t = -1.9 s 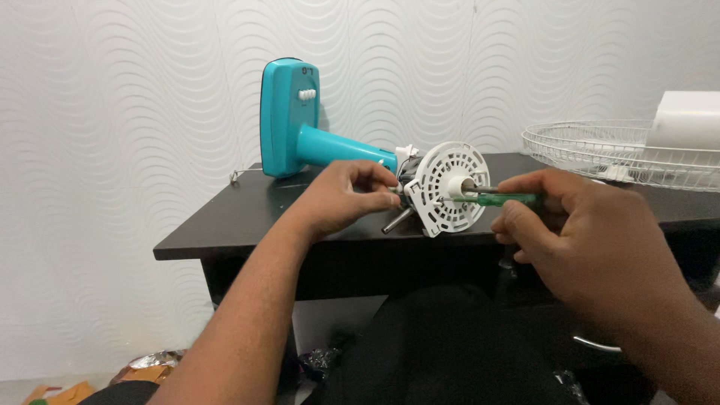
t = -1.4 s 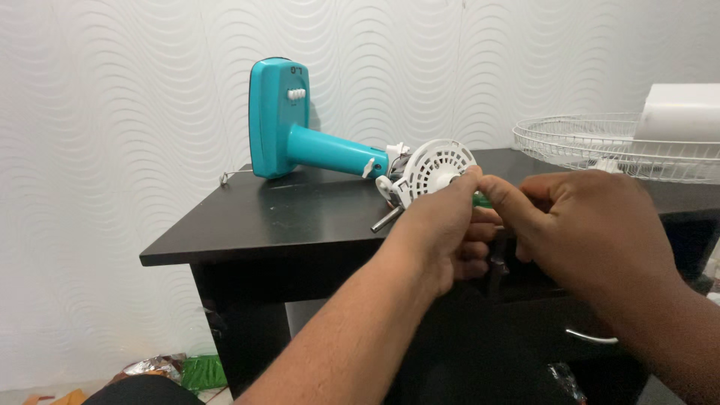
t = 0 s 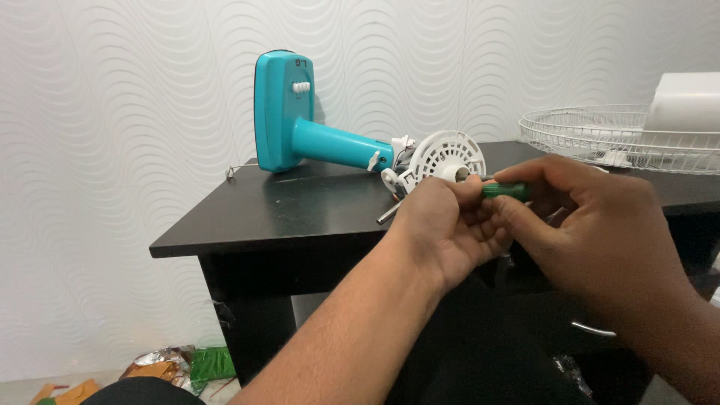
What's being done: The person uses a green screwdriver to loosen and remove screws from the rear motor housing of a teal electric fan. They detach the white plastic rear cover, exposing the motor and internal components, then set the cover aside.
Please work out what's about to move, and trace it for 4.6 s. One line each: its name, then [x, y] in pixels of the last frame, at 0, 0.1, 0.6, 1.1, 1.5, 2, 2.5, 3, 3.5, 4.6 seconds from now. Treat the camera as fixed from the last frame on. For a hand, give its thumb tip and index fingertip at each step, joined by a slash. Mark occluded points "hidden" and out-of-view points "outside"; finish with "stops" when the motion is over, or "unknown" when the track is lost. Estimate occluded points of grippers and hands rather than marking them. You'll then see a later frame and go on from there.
green screwdriver: [495, 191] [495, 190] [496, 188] [494, 186] [485, 188] [491, 185] [482, 192] [485, 195] [478, 194] [486, 190]
left hand: [469, 178]/[495, 184] [469, 177]/[495, 183] [468, 177]/[493, 184] [470, 175]/[494, 182] [474, 170]/[495, 185] [473, 170]/[486, 186] [470, 179]/[484, 190] [414, 178]/[371, 157] [430, 168]/[410, 203] [431, 177]/[406, 222]
right hand: [500, 205]/[509, 189] [497, 204]/[508, 187] [499, 204]/[507, 189] [500, 201]/[508, 187] [500, 191]/[516, 194] [502, 193]/[519, 178] [495, 203]/[517, 176] [496, 213]/[502, 201] [489, 209]/[500, 209] [494, 201]/[509, 211]

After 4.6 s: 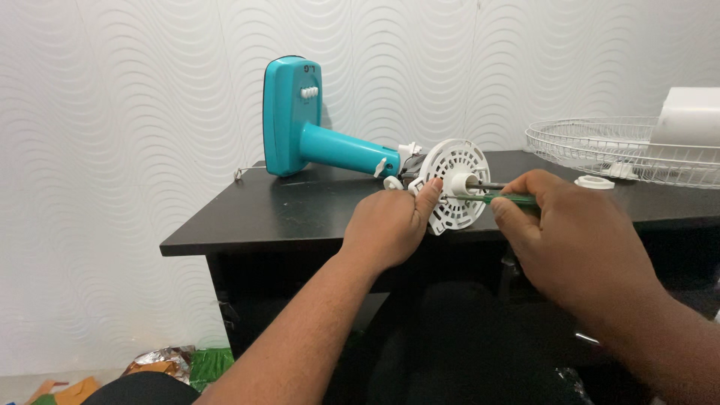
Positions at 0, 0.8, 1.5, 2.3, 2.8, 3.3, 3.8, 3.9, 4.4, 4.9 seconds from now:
green screwdriver: [493, 199] [493, 209] [481, 202] [484, 204] [470, 199] [483, 206] [468, 200] [468, 198] [459, 194] [467, 204]
fan motor with white perforated cover: [451, 185] [449, 186] [448, 183] [450, 182] [442, 182] stops
left hand: [438, 184]/[412, 229] [439, 186]/[414, 226] [455, 219]/[414, 222] [456, 217]/[413, 212] [446, 218]/[412, 207] [443, 218]/[410, 210] [444, 218]/[401, 201] [447, 217]/[399, 194] [446, 213]/[409, 202] [446, 218]/[411, 206]
right hand: [501, 210]/[516, 221] [501, 226]/[519, 221] [490, 207]/[500, 218] [494, 208]/[510, 221] [474, 197]/[483, 219] [498, 192]/[472, 213] [481, 209]/[491, 218] [464, 203]/[472, 196] [461, 196]/[473, 204] [482, 196]/[463, 222]

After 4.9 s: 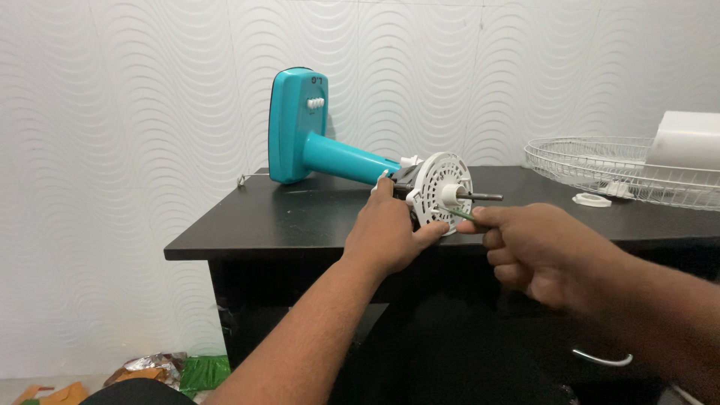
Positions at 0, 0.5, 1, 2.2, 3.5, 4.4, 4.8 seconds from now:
green screwdriver: [469, 217] [479, 221] [481, 222] [488, 218] [467, 216] [463, 219] [467, 223]
right hand: [484, 210]/[465, 235] [490, 215]/[486, 217] [501, 214]/[477, 237] [473, 223]/[484, 220] [481, 212]/[461, 226] [466, 213]/[465, 243] [474, 214]/[458, 222]

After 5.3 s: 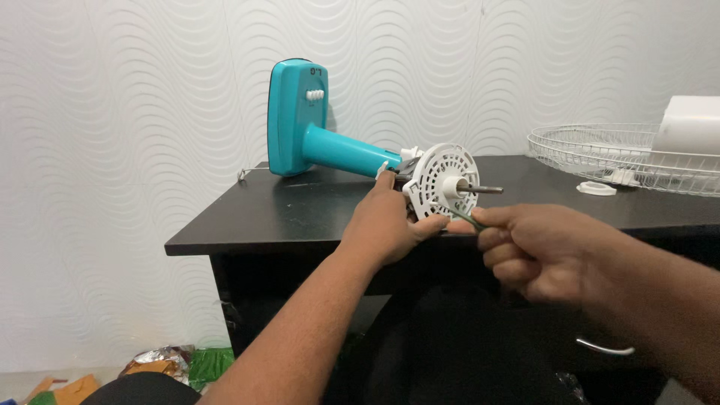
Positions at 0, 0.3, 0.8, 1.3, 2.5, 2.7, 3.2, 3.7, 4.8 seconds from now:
green screwdriver: [472, 222] [530, 230] [501, 163] [494, 160] [486, 155] [487, 155] [453, 164] [456, 162] [497, 168]
fan motor with white perforated cover: [442, 186] [435, 183] [443, 193] [439, 185] [438, 183] [439, 184] [432, 188] [430, 186] [424, 191]
left hand: [452, 224]/[409, 207] [441, 221]/[397, 195] [472, 137]/[424, 127] [431, 134]/[441, 150] [421, 141]/[444, 147] [423, 139]/[445, 149] [425, 135]/[443, 162] [426, 127]/[429, 143] [416, 153]/[416, 151]
right hand: [489, 213]/[464, 232] [551, 229]/[526, 241] [486, 171]/[488, 165] [471, 170]/[478, 164] [465, 163]/[476, 156] [463, 166]/[474, 157] [454, 163]/[463, 164] [465, 154]/[463, 175] [478, 176]/[482, 176]

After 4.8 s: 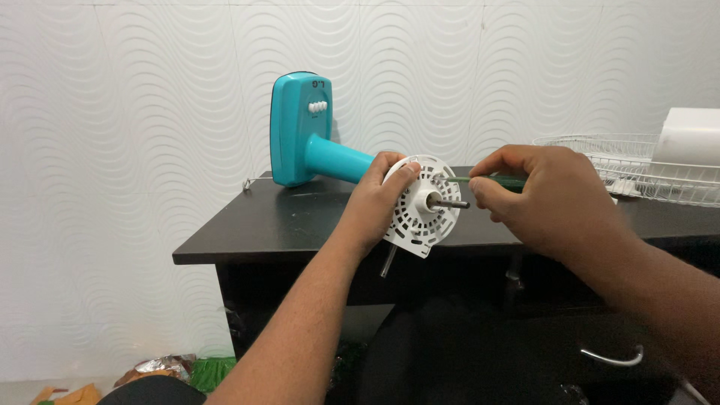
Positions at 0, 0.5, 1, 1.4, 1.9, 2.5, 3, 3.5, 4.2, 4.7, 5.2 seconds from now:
green screwdriver: [493, 181] [465, 181] [461, 181] [459, 185] [486, 194] [441, 174] [460, 180] [448, 180] [459, 173] [460, 175] [463, 187]
fan motor with white perforated cover: [422, 202] [423, 202] [424, 202] [423, 203] [394, 180] [388, 183] [395, 185] [396, 184] stops
left hand: [413, 166]/[414, 163] [414, 165]/[418, 161] [415, 167]/[420, 170] [416, 171]/[428, 178] [360, 150]/[381, 150] [345, 146]/[372, 152] [357, 149]/[380, 154] [360, 151]/[382, 156] stops
right hand: [473, 188]/[478, 189] [471, 189]/[475, 184] [467, 178]/[472, 188] [467, 179]/[472, 200] [498, 195]/[488, 206] [453, 164]/[452, 180] [440, 187]/[450, 183] [439, 169]/[455, 170] [458, 189]/[471, 182] [457, 187]/[471, 179] [453, 193]/[476, 176]

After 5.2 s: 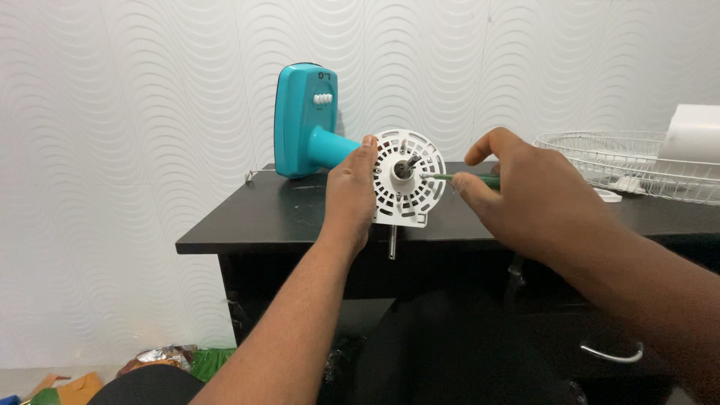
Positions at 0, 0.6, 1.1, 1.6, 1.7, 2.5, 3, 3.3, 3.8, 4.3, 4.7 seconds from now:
green screwdriver: [470, 179] [467, 165] [475, 172] [490, 206] [492, 209] [483, 209] [505, 206] [492, 205] [497, 200] [497, 206] [490, 199]
fan motor with white perforated cover: [406, 177] [409, 179] [416, 184] [427, 198] [432, 195] [435, 188] stops
left hand: [368, 141]/[392, 149] [374, 141]/[395, 152] [390, 138]/[408, 153] [419, 151]/[434, 161] [427, 151]/[439, 163] [459, 153]/[454, 171] [457, 155]/[450, 173] [455, 152]/[451, 171] stops
right hand: [460, 185]/[483, 168] [464, 179]/[474, 170] [461, 181]/[484, 187] [484, 216]/[492, 214] [487, 219]/[493, 217] [488, 200]/[476, 222] [490, 209]/[499, 213] [490, 196]/[498, 208] [483, 208]/[495, 213] [486, 202]/[498, 210] [488, 195]/[499, 212]

